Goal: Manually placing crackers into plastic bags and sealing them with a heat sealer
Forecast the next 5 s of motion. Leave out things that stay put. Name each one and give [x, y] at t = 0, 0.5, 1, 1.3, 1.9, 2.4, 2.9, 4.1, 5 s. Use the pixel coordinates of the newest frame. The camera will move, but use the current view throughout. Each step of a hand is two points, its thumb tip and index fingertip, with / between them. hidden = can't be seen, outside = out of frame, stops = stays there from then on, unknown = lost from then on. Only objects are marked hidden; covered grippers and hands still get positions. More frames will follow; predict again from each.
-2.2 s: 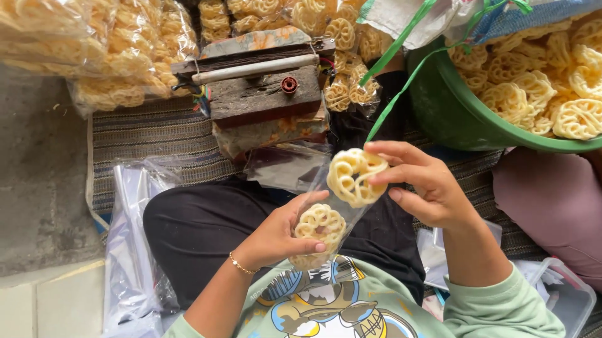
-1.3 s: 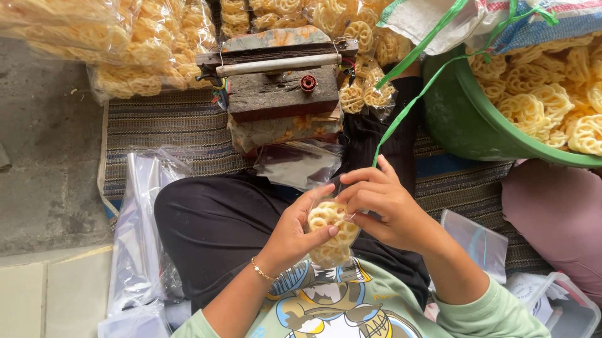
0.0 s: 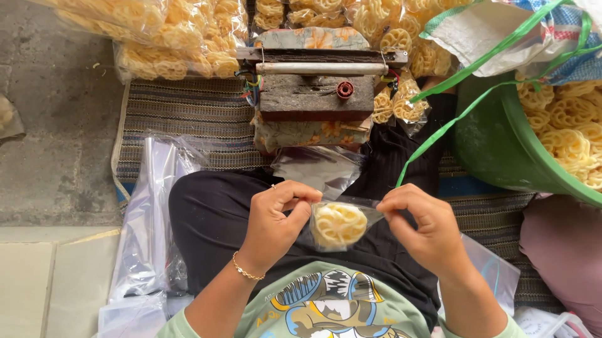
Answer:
clear plastic bag: [340, 223] [336, 161] [323, 122] [323, 125] [323, 135] [317, 213] [331, 250] hidden hidden
round lattice cracker: [340, 223] [336, 161] [324, 106] [324, 105] [326, 119] [319, 206] [330, 245] hidden hidden
left hand: [308, 201]/[318, 200] [306, 154]/[310, 156] [295, 78]/[296, 81] [292, 81]/[293, 84] [295, 90]/[298, 93] [286, 187]/[290, 181] [291, 223]/[295, 224] [336, 207]/[339, 174] [367, 235]/[378, 207]
right hand: [386, 213]/[379, 212] [366, 157]/[361, 156] [358, 81]/[357, 84] [357, 78]/[356, 82] [362, 95]/[359, 94] [363, 180]/[364, 180] [406, 214]/[405, 219] outside [382, 216]/[402, 176]

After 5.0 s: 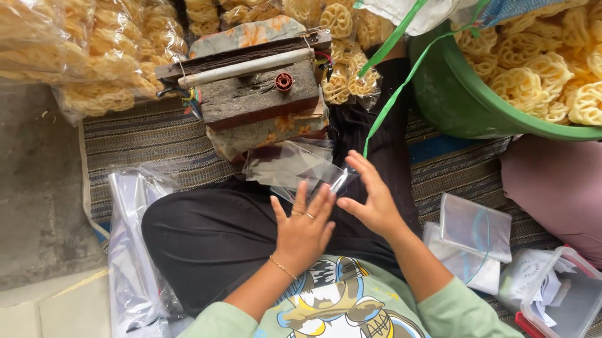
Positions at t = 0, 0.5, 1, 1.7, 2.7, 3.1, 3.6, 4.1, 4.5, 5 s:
clear plastic bag: [315, 178] [329, 192] [369, 156] [260, 194] [285, 202] [317, 219] [325, 232] [323, 208] [316, 191] [340, 203]
round lattice cracker: hidden hidden hidden hidden [309, 189] [317, 216] [324, 235] [322, 220] [315, 200] [323, 212]
round lattice cracker: hidden hidden hidden hidden hidden hidden hidden hidden [562, 30] [358, 193]
left hand: [331, 223]/[334, 194] [302, 193]/[304, 165] [334, 225]/[332, 191] [245, 209]/[230, 187] [300, 201]/[301, 174] [312, 234]/[312, 175] [322, 196]/[329, 197] [314, 232]/[323, 216] [309, 220]/[311, 192] [323, 222]/[325, 193]
right hand: [336, 202]/[348, 159] [356, 192]/[356, 191] [396, 158]/[394, 161] [549, 77]/[565, 59] [331, 192]/[317, 191] [333, 213]/[321, 200] [330, 235]/[333, 214] [545, 35]/[545, 27] [565, 33]/[574, 19] [367, 187]/[362, 176]

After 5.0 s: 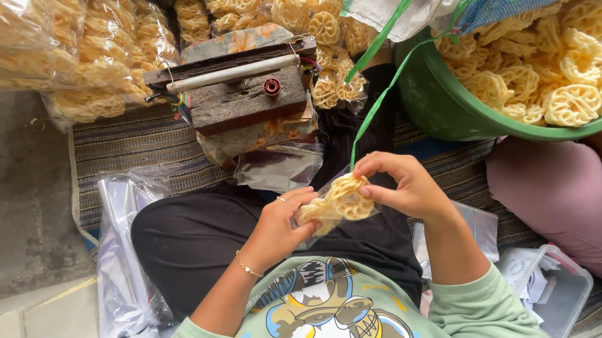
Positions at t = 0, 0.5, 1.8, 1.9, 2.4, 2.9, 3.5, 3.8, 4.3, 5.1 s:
clear plastic bag: [334, 207] [333, 241] [297, 211] [300, 211] [290, 210] [318, 200] [315, 225] [311, 224] [299, 219] [282, 221]
round lattice cracker: [317, 216] [325, 261] [301, 239] [305, 238] [293, 239] [302, 224] [303, 262] [306, 256] [294, 248] hidden
round lattice cracker: [351, 196] [336, 233] [295, 210] [298, 209] [287, 207] [315, 206] [313, 236] [319, 232] hidden hidden
round lattice cracker: hidden hidden hidden hidden [513, 65] [354, 149] [319, 206] [312, 209] [293, 221] [281, 222]
left hand: [317, 226]/[319, 197] [331, 250]/[336, 227] [290, 223]/[296, 195] [293, 221]/[298, 192] [285, 222]/[284, 187] [322, 225]/[304, 178] [314, 233]/[312, 197] [318, 227]/[312, 193] [293, 223]/[291, 188] [250, 210]/[249, 213]
right hand: [360, 191]/[354, 179] [350, 219]/[343, 214] [485, 97]/[492, 66] [490, 100]/[490, 68] [523, 67]/[541, 45] [361, 162]/[383, 112] [336, 214]/[328, 178] [317, 190]/[314, 192] [336, 199]/[324, 167] [324, 197]/[326, 203]

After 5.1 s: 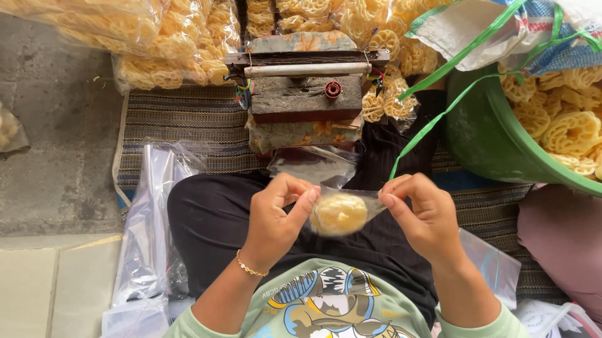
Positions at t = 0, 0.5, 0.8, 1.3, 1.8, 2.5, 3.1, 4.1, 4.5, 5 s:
clear plastic bag: [340, 212] [338, 197] [334, 163] [315, 125] [315, 124] [317, 188] [343, 243] [358, 247] hidden hidden
round lattice cracker: [340, 213] [336, 197] [334, 163] [315, 107] [315, 106] [320, 182] [342, 242] [360, 247] hidden hidden
left hand: [316, 194]/[312, 197] [310, 193]/[316, 185] [305, 147]/[303, 154] [283, 85]/[284, 87] [283, 86]/[284, 88] [292, 172]/[292, 167] [288, 224]/[285, 220] [326, 279]/[332, 205] [223, 214]/[199, 194] [254, 215]/[243, 203]
right hand: [385, 198]/[386, 204] [372, 206]/[370, 203] [360, 150]/[358, 152] [345, 83]/[344, 86] [343, 81]/[344, 83] [334, 159]/[335, 161] [458, 202]/[448, 209] [392, 264]/[362, 236] outside [445, 223]/[443, 231]

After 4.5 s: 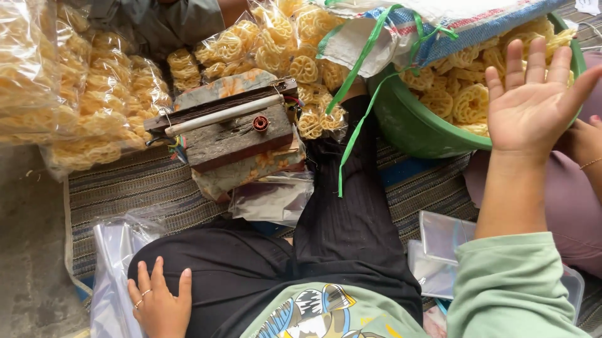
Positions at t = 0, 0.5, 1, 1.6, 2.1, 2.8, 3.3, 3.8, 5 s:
clear plastic bag: hidden hidden hidden hidden [315, 213] [285, 247] [221, 273] [222, 275] [245, 264]
left hand: [189, 275]/[159, 263] [220, 266]/[206, 257] [287, 224]/[274, 204] [269, 225]/[261, 206] [297, 255]/[296, 238] [246, 263]/[242, 241] [213, 270]/[204, 242] [214, 262]/[208, 239] [221, 261]/[224, 245]
right hand: [596, 77]/[566, 42] [397, 215]/[398, 222] [385, 274]/[388, 231] [346, 281]/[333, 260] [317, 223]/[310, 226] [380, 183]/[374, 163] [446, 109]/[459, 105] [417, 78]/[412, 64] [454, 96]/[460, 92]

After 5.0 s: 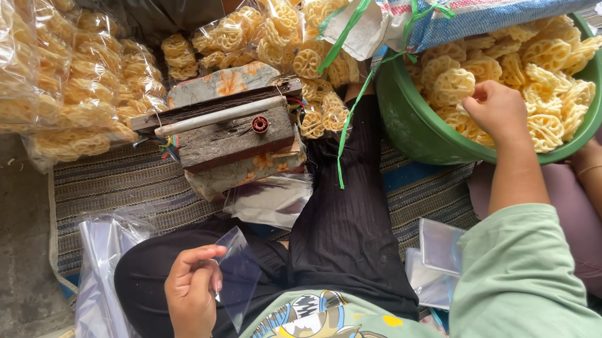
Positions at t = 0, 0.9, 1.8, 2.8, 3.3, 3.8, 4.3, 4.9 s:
clear plastic bag: [235, 275] [242, 285] [239, 262] hidden hidden [252, 256] [280, 242] [247, 261]
round lattice cracker: [453, 86] [459, 113] [450, 113] [450, 113] hidden hidden hidden hidden
pair of round lattice crackers: hidden hidden hidden hidden hidden hidden [407, 156] [298, 275]
white woven sack with blue and red stripes: [442, 21] [442, 21] [463, 5] [496, 20] [473, 38] stops
left hand: [210, 271]/[213, 255] [201, 281]/[206, 285] [201, 273]/[206, 261] unknown
right hand: [468, 102]/[475, 97] [466, 117]/[467, 107] [494, 32]/outside [484, 96]/[479, 52] [468, 113]/[474, 87] [461, 119]/[469, 101] [416, 176]/[425, 150] [320, 282]/[303, 275]

